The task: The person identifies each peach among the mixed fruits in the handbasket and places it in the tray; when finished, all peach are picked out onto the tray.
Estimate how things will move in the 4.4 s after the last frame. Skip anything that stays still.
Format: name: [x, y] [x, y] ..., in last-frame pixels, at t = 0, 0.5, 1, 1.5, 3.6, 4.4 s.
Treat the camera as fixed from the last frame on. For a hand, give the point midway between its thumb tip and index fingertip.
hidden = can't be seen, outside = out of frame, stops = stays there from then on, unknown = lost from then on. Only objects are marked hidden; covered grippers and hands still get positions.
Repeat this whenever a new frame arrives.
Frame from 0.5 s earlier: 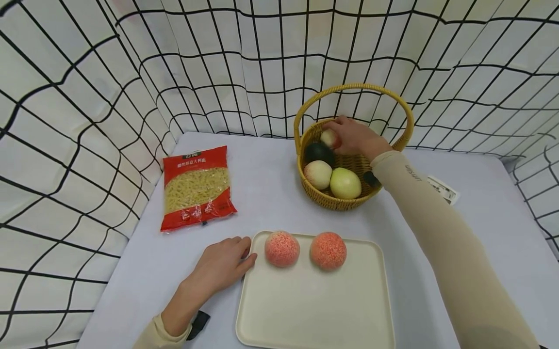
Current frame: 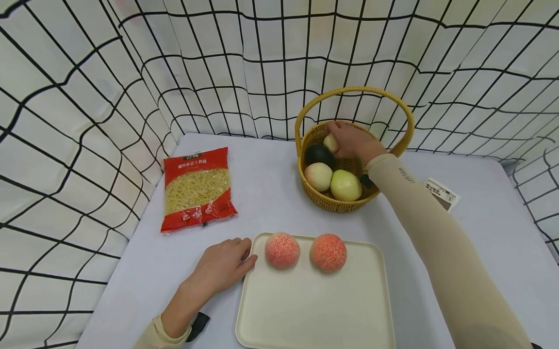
pale yellow peach with pink blush: [333, 143] [334, 148] [335, 148] [336, 141] [323, 174] [308, 196]
right hand: [319, 144] [319, 148] [319, 148] [320, 144] [304, 176] [290, 203]

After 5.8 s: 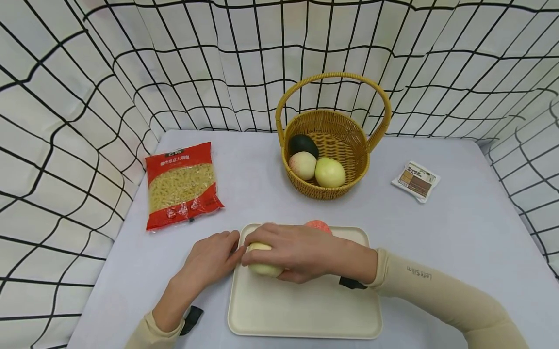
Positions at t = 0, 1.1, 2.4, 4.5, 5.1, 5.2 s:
pale yellow peach with pink blush: [265, 260] [263, 287] [267, 291] [280, 304] stops
right hand: [250, 264] [249, 293] [254, 295] [251, 317] [247, 307] [247, 302]

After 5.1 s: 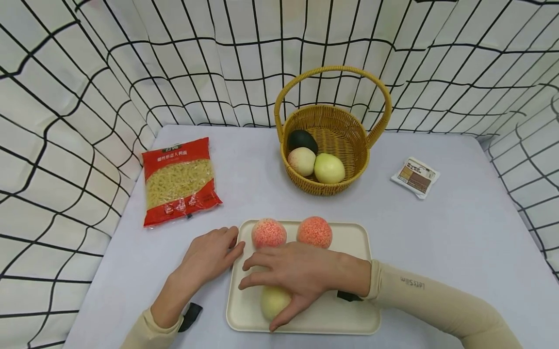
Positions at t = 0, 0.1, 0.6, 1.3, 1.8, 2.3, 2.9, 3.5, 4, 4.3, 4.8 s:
right hand: [246, 304] [246, 300] [249, 266] [265, 190] [276, 163] [283, 159] [285, 166] [283, 165] stops

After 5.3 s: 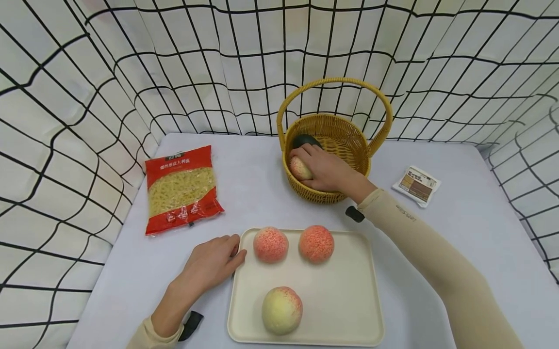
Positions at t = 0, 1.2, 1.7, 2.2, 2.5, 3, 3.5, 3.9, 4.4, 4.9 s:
cream peach with red speckles: [302, 168] [315, 164] [313, 171] [314, 183] [316, 189] [318, 197] [318, 203] [317, 209] [314, 223] [313, 234]
right hand: [284, 168] [298, 165] [293, 172] [294, 184] [296, 189] [298, 198] [298, 206] [297, 211] [294, 223] [292, 235]

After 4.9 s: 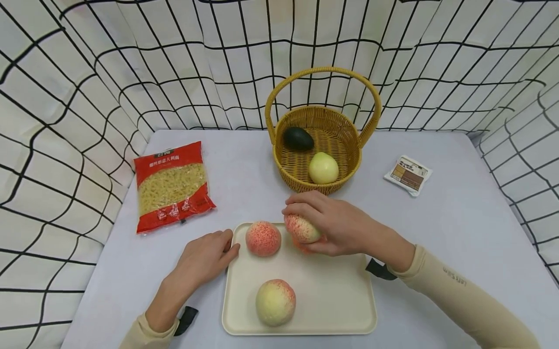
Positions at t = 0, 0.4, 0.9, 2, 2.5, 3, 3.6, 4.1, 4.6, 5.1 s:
cream peach with red speckles: [302, 227] [304, 236] [303, 242] [302, 261] [302, 269] [304, 277] [307, 282] [308, 282] stops
right hand: [282, 228] [283, 236] [282, 244] [280, 264] [281, 272] [283, 280] [287, 284] [287, 285] [289, 288] [291, 289]

